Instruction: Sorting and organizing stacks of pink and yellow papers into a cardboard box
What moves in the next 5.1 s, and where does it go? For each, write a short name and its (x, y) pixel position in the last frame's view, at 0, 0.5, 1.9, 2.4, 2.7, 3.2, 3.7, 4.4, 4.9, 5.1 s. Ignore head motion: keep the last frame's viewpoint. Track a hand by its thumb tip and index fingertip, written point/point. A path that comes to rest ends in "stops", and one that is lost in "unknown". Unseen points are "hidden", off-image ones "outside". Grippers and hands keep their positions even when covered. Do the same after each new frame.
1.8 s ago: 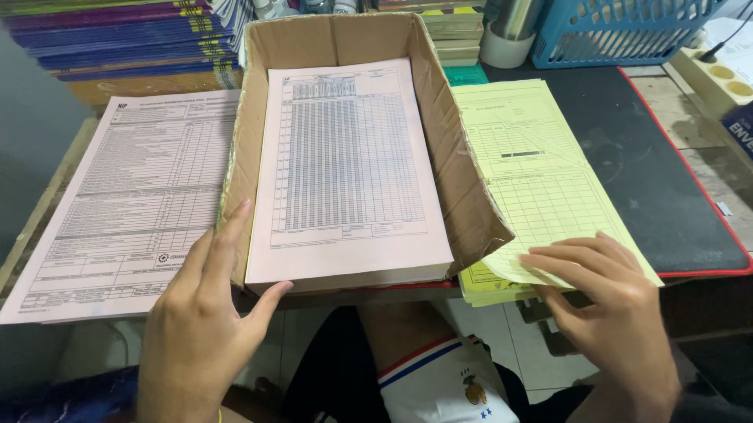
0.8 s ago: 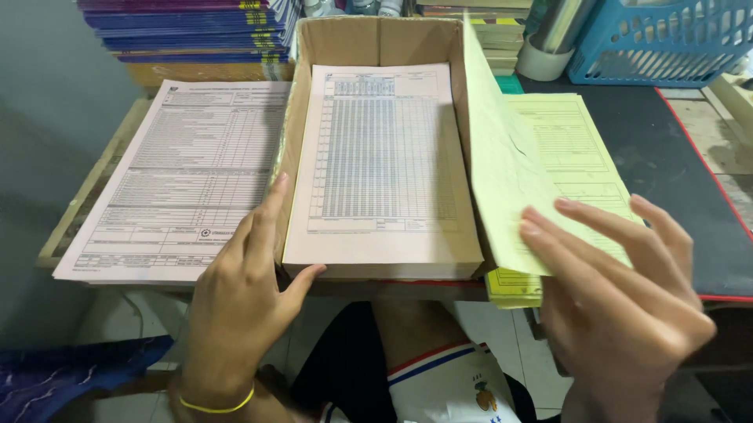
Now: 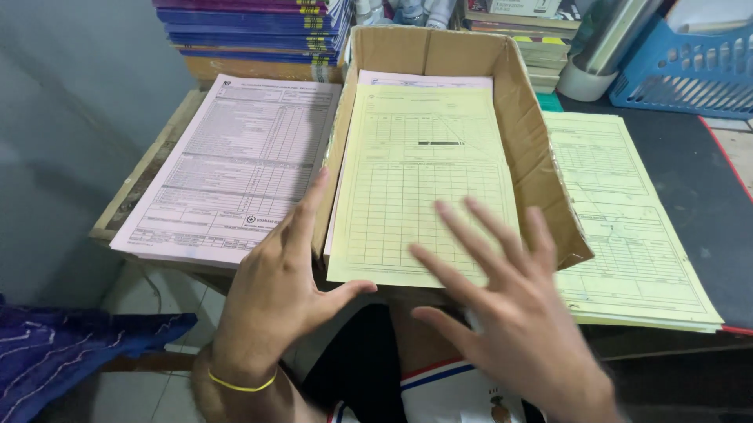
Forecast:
pink checklist form: (244, 159) (244, 159) (214, 136) (406, 152) (407, 161) (404, 168) (405, 166) (401, 161) stops
yellow two-table form: (612, 209) (612, 209) (612, 209) (612, 209) (612, 209) (612, 209) (612, 209) (612, 209) (645, 189) (614, 159)
left hand: (380, 296)/(322, 173) (359, 272)/(333, 172) (198, 197)/(196, 172) (443, 249)/(450, 250) (418, 253)/(438, 241) (379, 310)/(339, 189) (344, 275)/(335, 211) (337, 271)/(318, 194) (340, 269)/(321, 190) (345, 270)/(324, 188)
right hand: (417, 313)/(410, 248) (488, 273)/(515, 213) (514, 245)/(521, 201) (523, 271)/(530, 191) (476, 288)/(490, 242) (468, 290)/(488, 246) (469, 280)/(486, 254) (592, 330)/(576, 306) (738, 271)/(729, 257) (714, 240)/(701, 222)

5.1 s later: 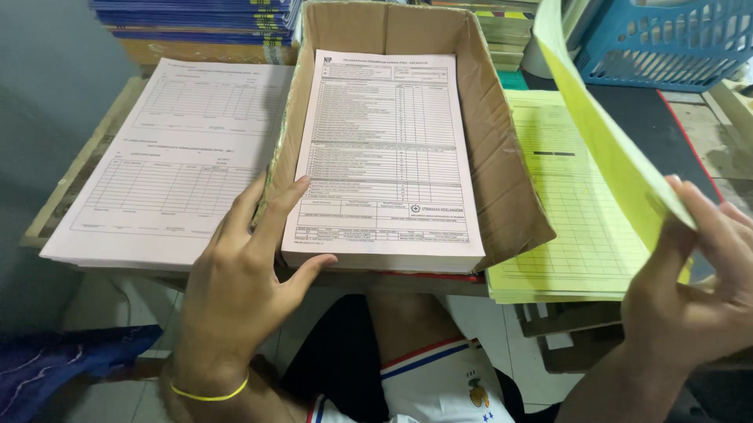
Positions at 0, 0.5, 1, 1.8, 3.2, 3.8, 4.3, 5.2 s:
yellow two-table form: (606, 135) (432, 151) (383, 174) (381, 149) (390, 140) (390, 140) (390, 140) hidden
pink two-table form: (186, 153) (186, 153) (186, 153) (186, 153) (158, 128) (400, 133) (411, 152) (418, 139)
left hand: (331, 264)/(303, 180) (358, 291)/(275, 158) (353, 286)/(286, 161) (345, 267)/(289, 162) (120, 195)/(125, 168) (425, 219)/(437, 220) (428, 286)/(436, 205) (357, 249)/(339, 160)
right hand: (688, 209)/(676, 192) (428, 262)/(384, 247) (456, 305)/(466, 208) (441, 261)/(493, 184) (484, 224)/(508, 170) (522, 246)/(516, 175) (477, 264)/(532, 178) (521, 281)/(622, 170)

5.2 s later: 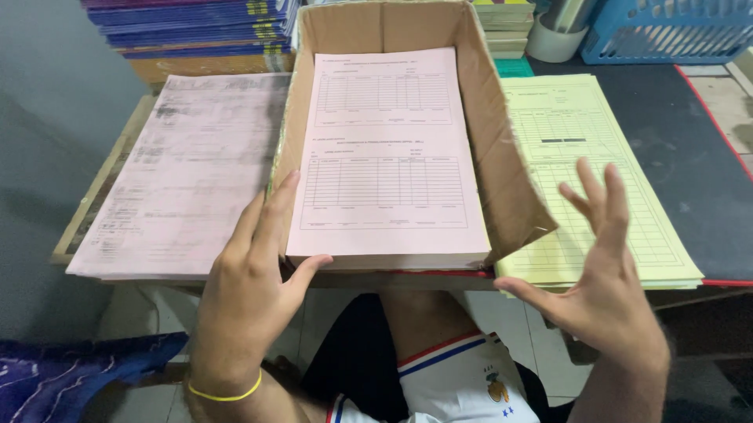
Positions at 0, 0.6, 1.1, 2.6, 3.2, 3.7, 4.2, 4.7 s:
yellow form with black bar: (571, 170) (571, 170) (607, 195) (382, 145) (367, 156) stops
smudged pink form: (188, 167) (188, 167) (188, 167) (188, 167) (188, 167) (182, 160) (189, 122) (372, 142)
left hand: (329, 260)/(296, 175) (331, 264)/(301, 177) (334, 266)/(301, 178) (348, 265)/(275, 158) (228, 228)/(168, 182) (205, 238)/(176, 206) (120, 245)/(126, 217) (400, 233)/(407, 237)
right hand: (504, 290)/(601, 167) (585, 293)/(570, 270) (691, 245)/(700, 235) (465, 251)/(517, 156) unknown

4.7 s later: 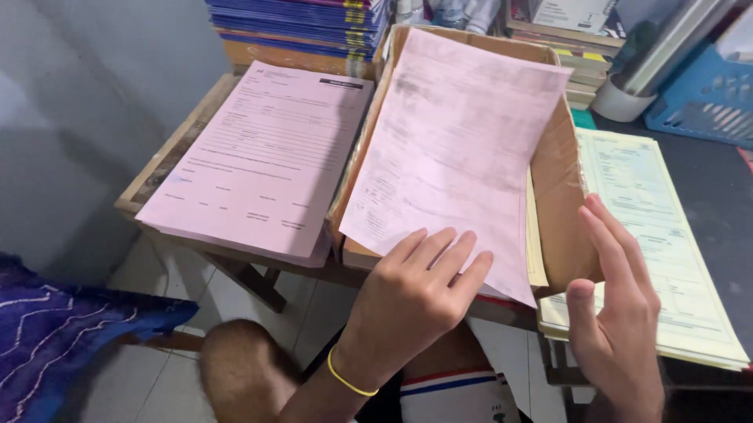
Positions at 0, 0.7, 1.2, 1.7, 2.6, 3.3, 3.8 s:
yellow four-panel form: (653, 229) (653, 229) (653, 229) (653, 229) (650, 232) (646, 235) (667, 160)
left hand: (473, 249)/(480, 255) (386, 271)/(367, 163) (379, 261)/(373, 168) (385, 268)/(368, 170) (384, 268)/(366, 175) (385, 270)/(369, 173) (389, 271)/(371, 171)
right hand: (576, 282)/(584, 210) (496, 295)/(572, 207) (518, 298)/(597, 207) (642, 363)/(629, 323) (654, 335)/(644, 334) (697, 317)/(701, 303) (699, 247)/(672, 251)

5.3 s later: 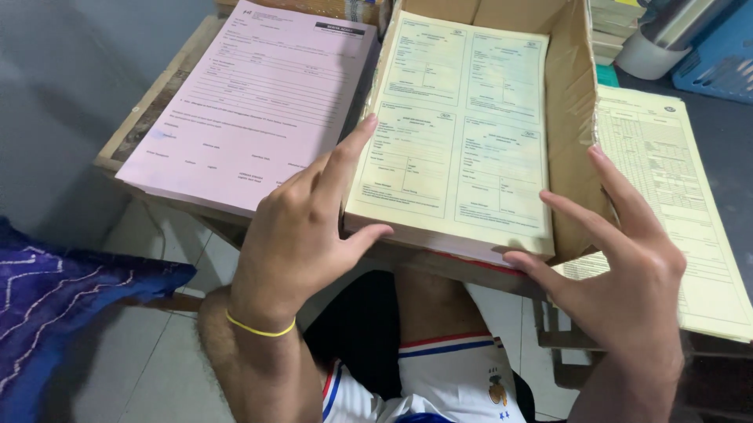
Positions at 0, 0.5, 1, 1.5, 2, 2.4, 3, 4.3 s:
pink form with black title label: (261, 103) (261, 103) (262, 107) (293, 92) (463, 116) (468, 123) (471, 122) (480, 121)
yellow checklist form: (665, 194) (665, 194) (665, 194) (665, 194) (665, 194) (665, 194) (665, 194) (679, 145)
left hand: (394, 241)/(368, 119) (292, 195)/(259, 143) (200, 193)/(231, 139) (272, 151)/(275, 143) (481, 215)/(483, 221) (477, 244)/(478, 205) (400, 232)/(376, 119) (405, 236)/(353, 106)
right hand: (511, 252)/(547, 198) (515, 233)/(542, 193) (522, 226)/(538, 199) (568, 241)/(589, 160) (549, 261)/(597, 161) (510, 257)/(603, 157) (510, 243)/(613, 160) outside/(723, 212)

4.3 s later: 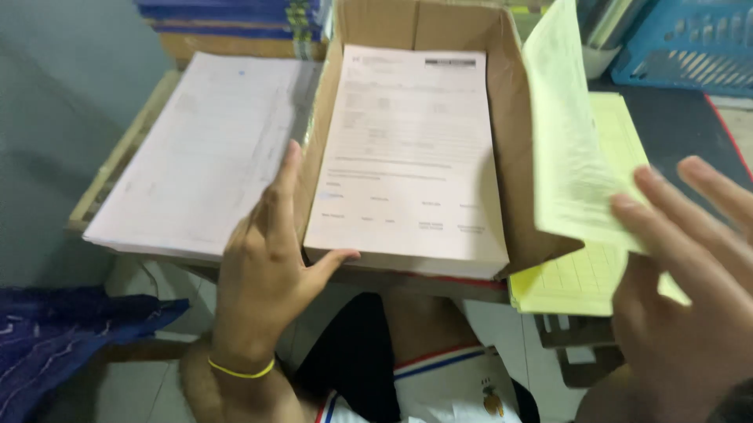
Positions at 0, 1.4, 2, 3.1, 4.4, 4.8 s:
yellow checklist form: (576, 153) (414, 168) (403, 155) (355, 168) stops
pink form with blue stamp: (212, 147) (212, 147) (212, 147) (212, 147) (291, 129) (402, 161)
left hand: (362, 262)/(288, 154) (366, 291)/(322, 160) (359, 263)/(305, 155) (252, 228)/(197, 166) (335, 214)/(344, 204) (463, 257)/(466, 258)
right hand: (659, 222)/(617, 209) (485, 297)/(519, 206) (474, 271)/(518, 199) (471, 246)/(506, 205) (510, 254)/(546, 190) (521, 271)/(546, 192)

